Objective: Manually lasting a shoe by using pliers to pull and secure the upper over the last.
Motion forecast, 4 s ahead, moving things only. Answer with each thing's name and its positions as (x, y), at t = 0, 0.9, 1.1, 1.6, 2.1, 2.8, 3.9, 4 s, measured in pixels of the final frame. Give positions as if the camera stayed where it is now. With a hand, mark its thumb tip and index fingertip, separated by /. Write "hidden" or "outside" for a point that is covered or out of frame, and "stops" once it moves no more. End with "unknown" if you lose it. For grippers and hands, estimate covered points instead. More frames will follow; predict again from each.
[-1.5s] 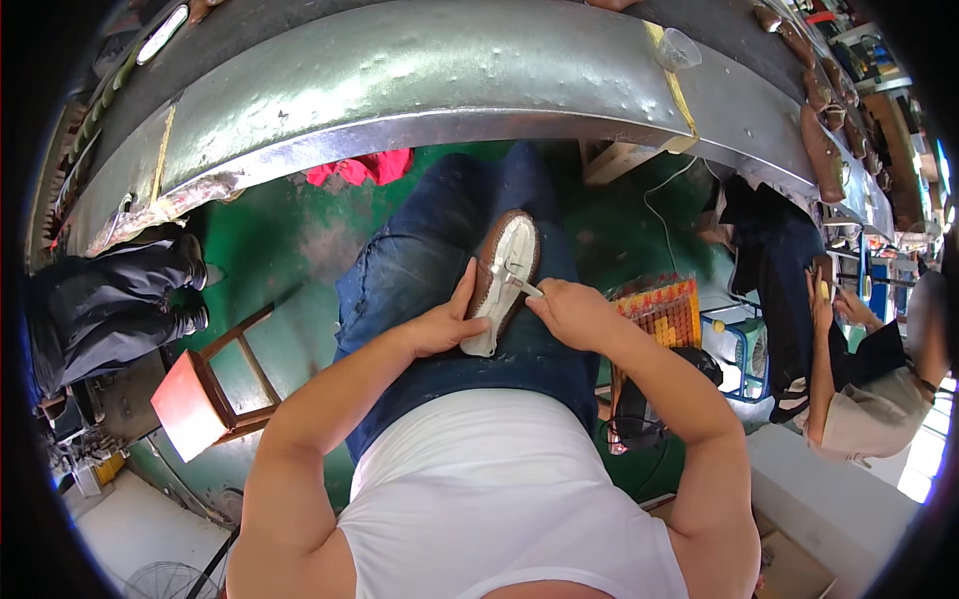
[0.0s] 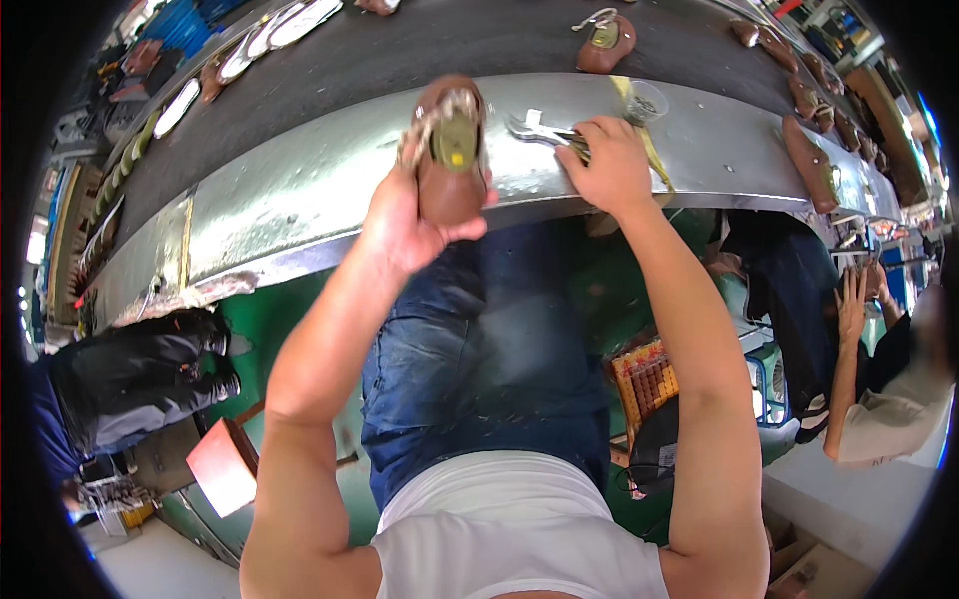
yellow-handled lasting pliers: (557, 139) (576, 148) (570, 141) (593, 155) (593, 155) (593, 155) (593, 138) (593, 138)
brown leather shoe on last: (451, 153) (619, 39) stops
left hand: (407, 129)/(472, 139) (444, 187)/(450, 168) (395, 323)/(396, 311) (449, 477)/(450, 464) (426, 502)/(427, 500) (322, 348)/(320, 339) (483, 1)/outside outside
right hand: (564, 150)/(580, 129) (564, 158)/(579, 135) (567, 166)/(578, 145) (562, 459)/(564, 446) (570, 468)/(570, 462) (613, 349)/(624, 348) (609, 195)/(609, 156) (609, 197)/(609, 157)

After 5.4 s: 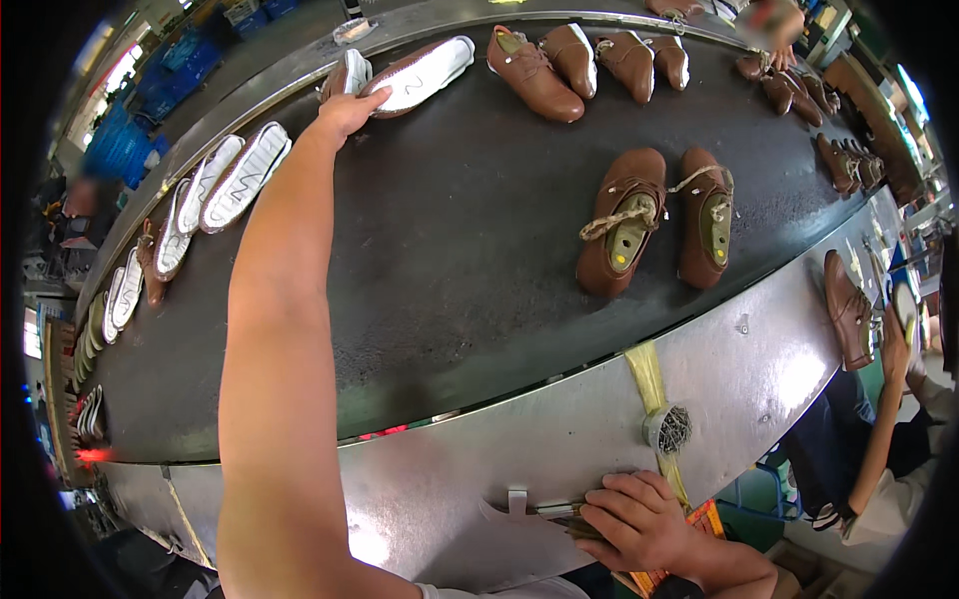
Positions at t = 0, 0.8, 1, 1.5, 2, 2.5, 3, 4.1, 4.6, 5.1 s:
yellow-handled lasting pliers: (566, 515) (546, 525) (547, 532) outside outside outside outside outside (531, 595) (542, 582)
brown leather shoe on last: (420, 75) (271, 550) (278, 504) outside outside outside outside outside (508, 595) (511, 598)
brown leather shoe on last: (345, 76) (218, 520) (235, 531) stops
left hand: (384, 82)/(362, 100) (270, 560)/(246, 549) (301, 481)/(245, 436) outside/(396, 582) outside/(456, 588) (460, 598)/(451, 573) (459, 598)/(453, 570) outside/(475, 589) (518, 595)/(489, 565) outside/(510, 588)
right hand: (586, 536)/(587, 509) (562, 501)/(571, 474) (583, 510)/(584, 491) outside outside outside/(522, 597) outside outside/(514, 594) (527, 597)/(520, 582) (542, 585)/(546, 568)

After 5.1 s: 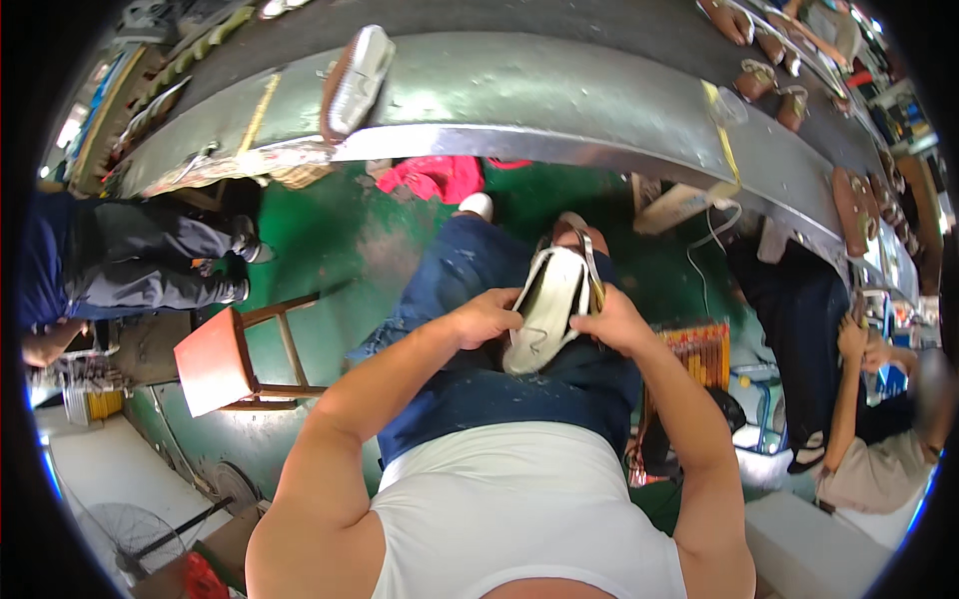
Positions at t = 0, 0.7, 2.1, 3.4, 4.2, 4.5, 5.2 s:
yellow-handled lasting pliers: (593, 280) (568, 332) (576, 324) (581, 331) (577, 317) (578, 323) (570, 298)
left hand: (523, 327)/(544, 307) (516, 305)/(527, 299) (535, 346)/(518, 294) (533, 317)/(527, 322) (535, 311)/(525, 277) (537, 314)/(546, 275) (532, 342)/(521, 288)
right hand: (575, 319)/(583, 304) (600, 354)/(600, 340) (585, 344)/(595, 342) (601, 362)/(605, 359) (589, 342)/(593, 330) (579, 348)/(570, 355) (578, 324)/(590, 337)

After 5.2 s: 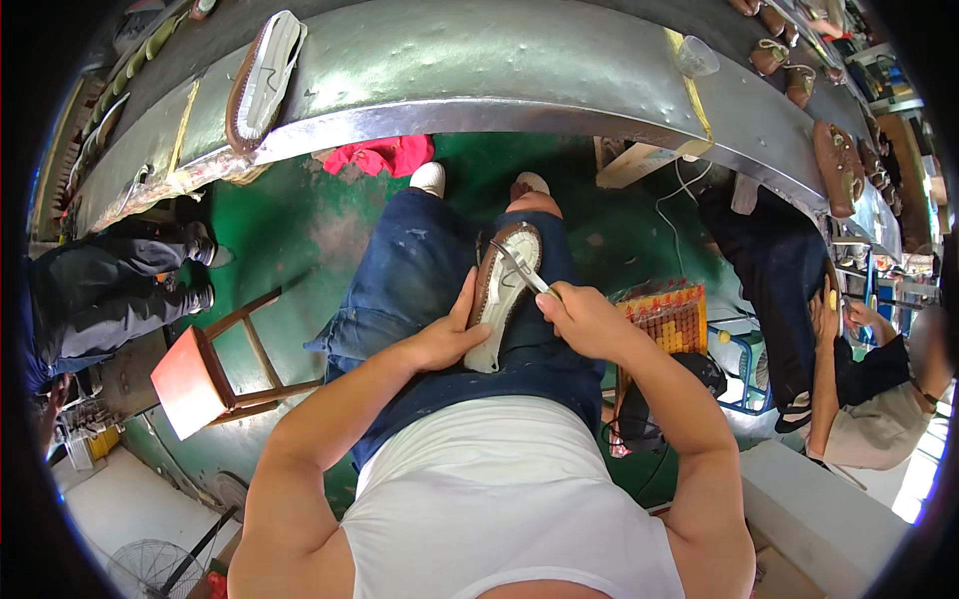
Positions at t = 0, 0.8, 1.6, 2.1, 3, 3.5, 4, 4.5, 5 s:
yellow-handled lasting pliers: (527, 274) (607, 87) (598, 59) (603, 60) (508, 296) (508, 279) (496, 260) (517, 228) (521, 222)
brown leather shoe on last: (502, 295) (424, 161) outside stops
brown leather shoe on last: (265, 81) (265, 81) (265, 81) (359, 220) (459, 287) (461, 285) (457, 281) (471, 295) (498, 298)
left hand: (490, 326)/(473, 266) (384, 186)/(387, 143) (321, 4)/outside (343, 157)/(346, 132) (453, 244)/(454, 206) (456, 239)/(453, 207) (449, 239)/(451, 210) (473, 270)/(464, 227) (468, 323)/(463, 272)
right hand: (537, 303)/(553, 313) (612, 119)/(633, 91) (608, 81)/(629, 63) (613, 81)/(631, 63) (514, 296)/(490, 309) (508, 304)/(499, 304) (503, 285)/(509, 272) (500, 283)/(512, 248) (508, 302)/(497, 239)

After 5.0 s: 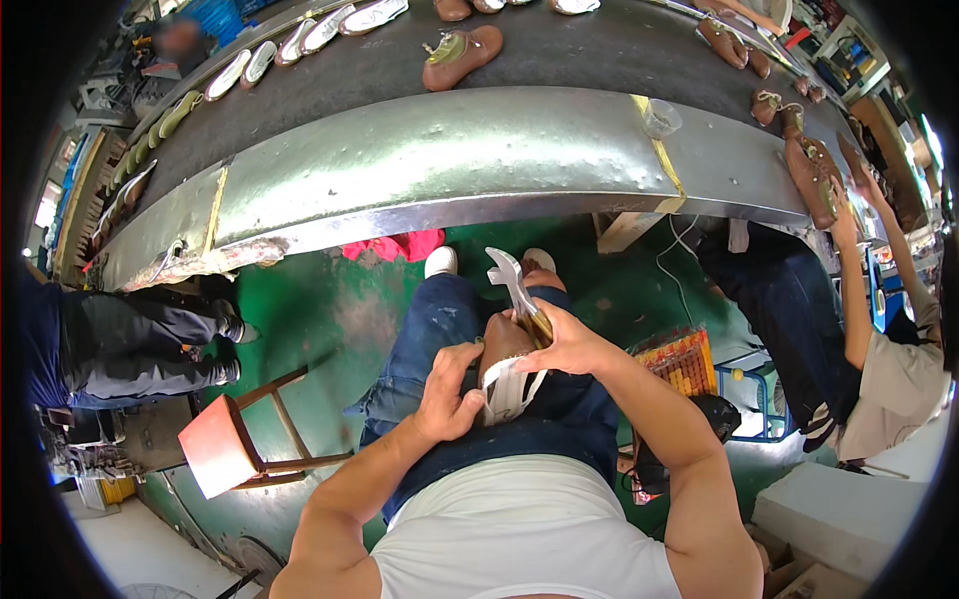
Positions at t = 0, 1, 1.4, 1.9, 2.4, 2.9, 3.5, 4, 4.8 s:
yellow-handled lasting pliers: (523, 299) (571, 296) (554, 294) (537, 325) (548, 381) (530, 382) (551, 357) (552, 341) (592, 346)
brown leather shoe on last: (508, 367) (524, 358) (509, 356) (497, 357) (519, 360) (519, 363) (524, 358) (530, 350) (504, 350)
left hand: (484, 391)/(477, 347) (486, 300)/(503, 303) (441, 294)/(460, 281) (479, 345)/(483, 357) (508, 399)/(497, 355) (471, 348)/(504, 353) (498, 358)/(498, 329) (520, 393)/(525, 346) (518, 299)/(502, 274)
right hand: (518, 370)/(504, 316) (560, 348)/(550, 314) (544, 345)/(535, 320) (508, 368)/(521, 349) (569, 402)/(570, 378) (553, 403)/(556, 390) (571, 378)/(577, 365) (555, 357)/(570, 354) (582, 369)/(580, 368)

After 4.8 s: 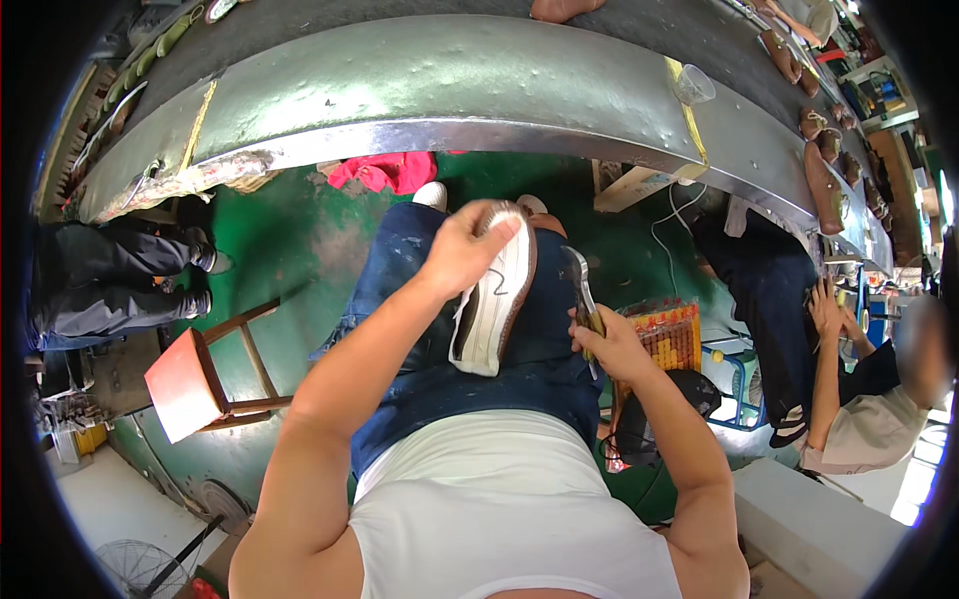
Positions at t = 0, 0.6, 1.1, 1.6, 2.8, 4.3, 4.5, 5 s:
yellow-handled lasting pliers: (587, 299) (551, 317) (521, 307) (569, 313) (515, 327) (527, 260) (549, 284) (642, 214)
brown leather shoe on last: (493, 292) (512, 306) (495, 298) (497, 304) (493, 306) (502, 307) (501, 303) (469, 203)
left hand: (518, 238)/(501, 210) (501, 299)/(490, 302) (491, 263)/(500, 261) (512, 272)/(509, 272) (510, 276)/(502, 274) (500, 339)/(469, 279) (504, 334)/(475, 278) (410, 176)/(476, 184)
right hand: (576, 323)/(572, 321) (552, 333)/(553, 344) (515, 331)/(520, 342) (577, 331)/(568, 340) (538, 348)/(544, 328) (534, 289)/(548, 297) (546, 279)/(555, 301) (627, 236)/(628, 243)

